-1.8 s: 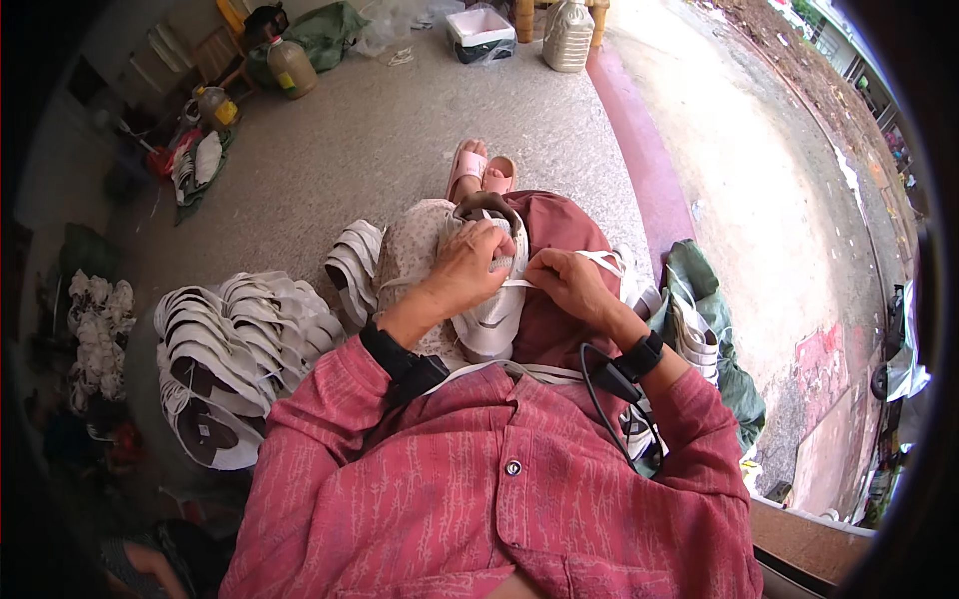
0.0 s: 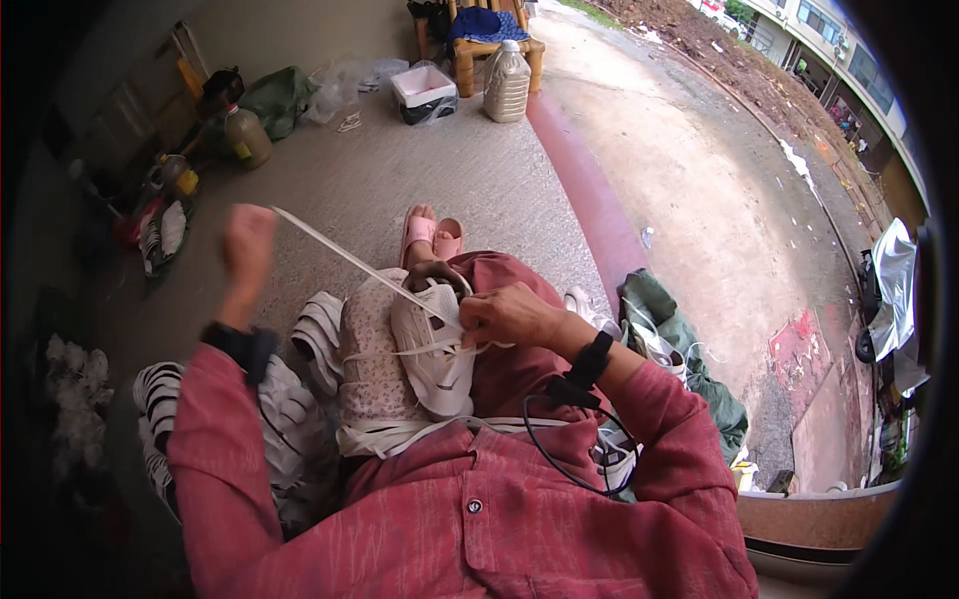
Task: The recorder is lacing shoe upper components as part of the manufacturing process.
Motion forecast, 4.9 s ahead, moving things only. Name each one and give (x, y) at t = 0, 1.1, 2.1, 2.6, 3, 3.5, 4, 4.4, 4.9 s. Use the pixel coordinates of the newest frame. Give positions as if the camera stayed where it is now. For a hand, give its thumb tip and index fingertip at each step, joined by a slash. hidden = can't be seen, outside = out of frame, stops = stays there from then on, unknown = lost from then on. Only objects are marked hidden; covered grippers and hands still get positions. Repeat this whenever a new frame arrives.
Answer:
white shoelace: (441, 320) (443, 340) (426, 342) (436, 338) (452, 339) (450, 342) (436, 328) (430, 340) (404, 340)
left hand: (268, 213)/(263, 220) (420, 345)/(401, 366) (378, 348)/(373, 354) (396, 324)/(388, 300) (445, 328)/(429, 320) (445, 318)/(431, 322) (354, 265)/(363, 263) (369, 345)/(385, 350) (247, 345)/(255, 335)
right hand: (469, 345)/(476, 325) (476, 350)/(470, 350) (471, 337)/(469, 347) (484, 341)/(477, 341) (485, 334)/(477, 339) (476, 338)/(462, 335) (474, 333)/(465, 350) (473, 320)/(471, 317) (457, 333)/(457, 332)

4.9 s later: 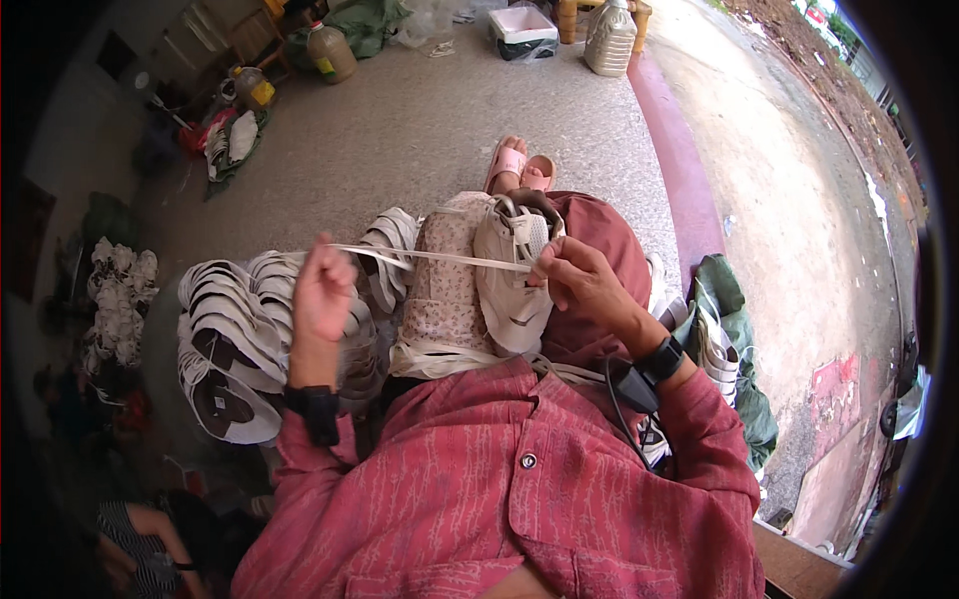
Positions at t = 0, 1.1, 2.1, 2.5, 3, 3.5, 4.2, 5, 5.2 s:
white shoelace: (487, 264) (480, 270) (513, 281) (534, 263) (525, 274) (544, 270) (514, 271) (548, 253) (540, 251)
left hand: (315, 245)/(326, 236) (426, 236)/(430, 242) (498, 272)/(492, 272) (512, 268)/(499, 275) (505, 277)/(510, 252) (501, 285)/(513, 254) (501, 281)/(501, 257) (526, 270)/(515, 256) (526, 260)/(519, 255)
right hand: (543, 267)/(542, 267) (521, 268)/(526, 258) (559, 245)/(544, 256) (553, 242)/(540, 254) (560, 232)/(553, 246) (610, 213)/(604, 201) (530, 261)/(526, 248) (609, 187)/(602, 196) (613, 204)/(606, 216)

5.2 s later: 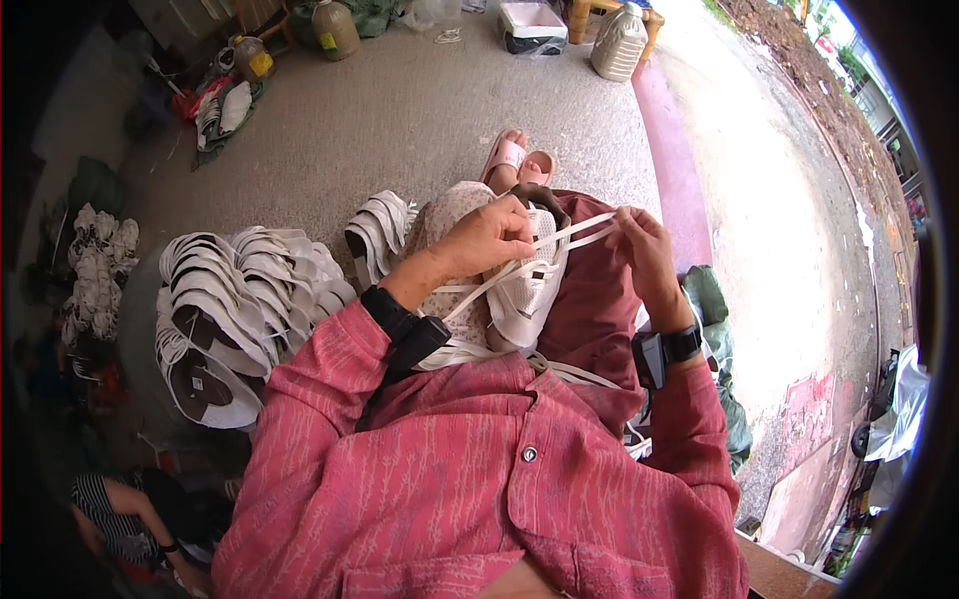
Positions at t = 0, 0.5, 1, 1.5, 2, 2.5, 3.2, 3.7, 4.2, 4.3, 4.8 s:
white shoelace: (545, 249) (527, 248) (552, 255) (565, 247) (572, 232) (599, 207) (584, 266) (563, 267) (528, 261) (527, 261) (548, 272)
left hand: (532, 256)/(524, 250) (523, 253)/(517, 247) (520, 274)/(513, 268) (528, 275)/(532, 261) (539, 268)/(530, 258) (577, 241)/(576, 227) (567, 247)/(568, 237) (555, 176)/(562, 187) (270, 255)/(280, 247) (288, 263)/(304, 263) (537, 248)/(536, 236)
right hand: (622, 210)/(613, 220) (533, 248)/(528, 229) (626, 193)/(618, 192) (758, 159)/(747, 154) (742, 137)/(733, 133) (776, 135)/(765, 129) (902, 305)/(899, 276) (864, 338)/(866, 312) (755, 259)/(753, 247) (738, 241)/(737, 229) (571, 268)/(567, 266)

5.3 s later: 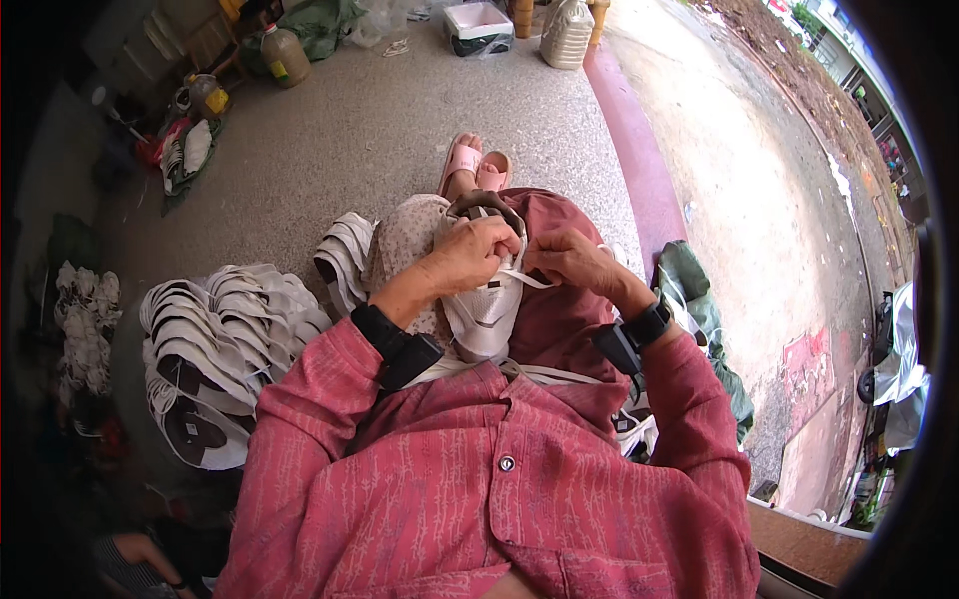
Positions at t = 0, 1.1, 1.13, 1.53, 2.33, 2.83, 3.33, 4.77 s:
white shoelace: (517, 276) (489, 256) (486, 252) (482, 267) (480, 261) (491, 272) (501, 306) (484, 275)
left hand: (499, 253)/(510, 246) (290, 159)/(289, 161) (244, 147)/(243, 151) (391, 280)/(386, 273) (393, 234)/(394, 229) (271, 220)/(276, 204) (164, 282)/(168, 262) (469, 275)/(462, 276)
right hand: (530, 265)/(530, 272) (528, 265)/(526, 252) (528, 263)/(525, 252) (533, 259)/(529, 245) (531, 237)/(529, 237) (686, 208)/(678, 199) (696, 257)/(700, 250) (486, 280)/(483, 285)

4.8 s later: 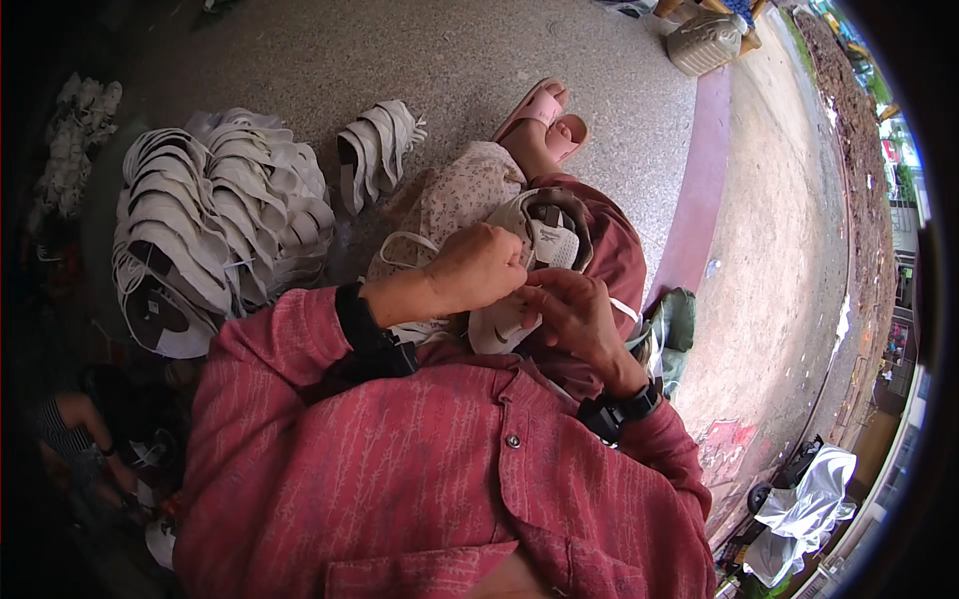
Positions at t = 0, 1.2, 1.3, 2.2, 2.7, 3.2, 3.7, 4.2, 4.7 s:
white shoelace: (527, 280) (565, 255) (563, 256) (561, 264) (563, 263) (567, 283) (566, 291) (565, 289) (559, 287)
left hand: (511, 269)/(503, 265) (521, 289)/(515, 273) (518, 290)/(513, 274) (548, 252)/(531, 236) (548, 245)/(537, 221) (567, 251)/(564, 230) (555, 266)/(575, 239) (555, 261)/(577, 219) (532, 263)/(561, 231)
right hand: (529, 293)/(521, 290) (708, 213)/(695, 202) (725, 213)/(715, 200) (569, 317)/(570, 306) (553, 304)/(549, 294) (633, 285)/(616, 297) (774, 396)/(779, 377) (580, 312)/(578, 297) (568, 305)/(569, 295)

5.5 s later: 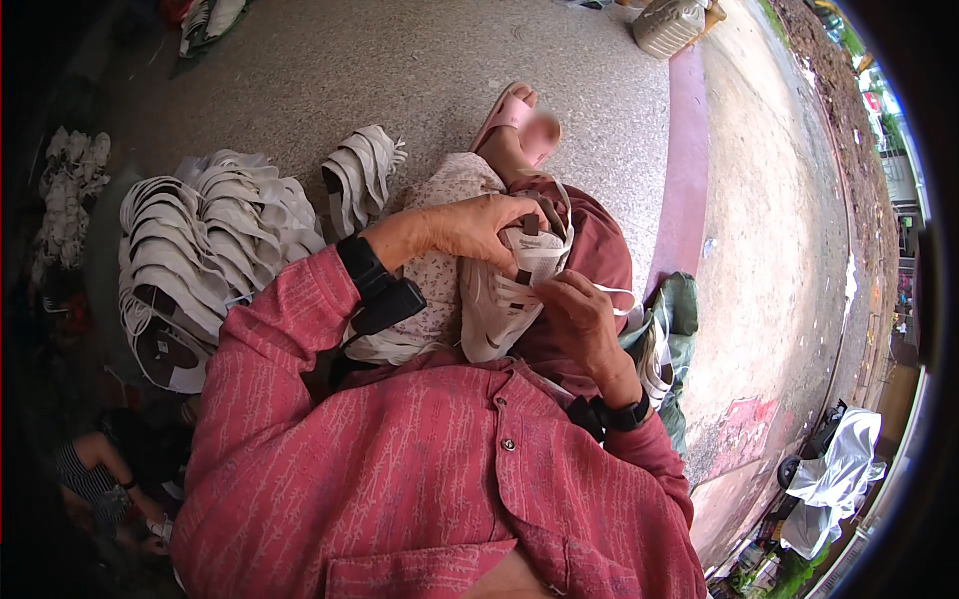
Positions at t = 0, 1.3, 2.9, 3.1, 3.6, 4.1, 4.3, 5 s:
white shoelace: (536, 291) (550, 282) (550, 282) (550, 282) (544, 275) (558, 280) (559, 291) (557, 292)
left hand: (513, 276)/(545, 235) (532, 260)/(541, 231) (533, 251)/(538, 230) (532, 251)/(539, 223) (513, 263)/(503, 250) (501, 275)/(501, 266) (512, 268)/(510, 253) (504, 270)/(496, 261)
right hand: (548, 302)/(541, 289) outside/(759, 598) unknown

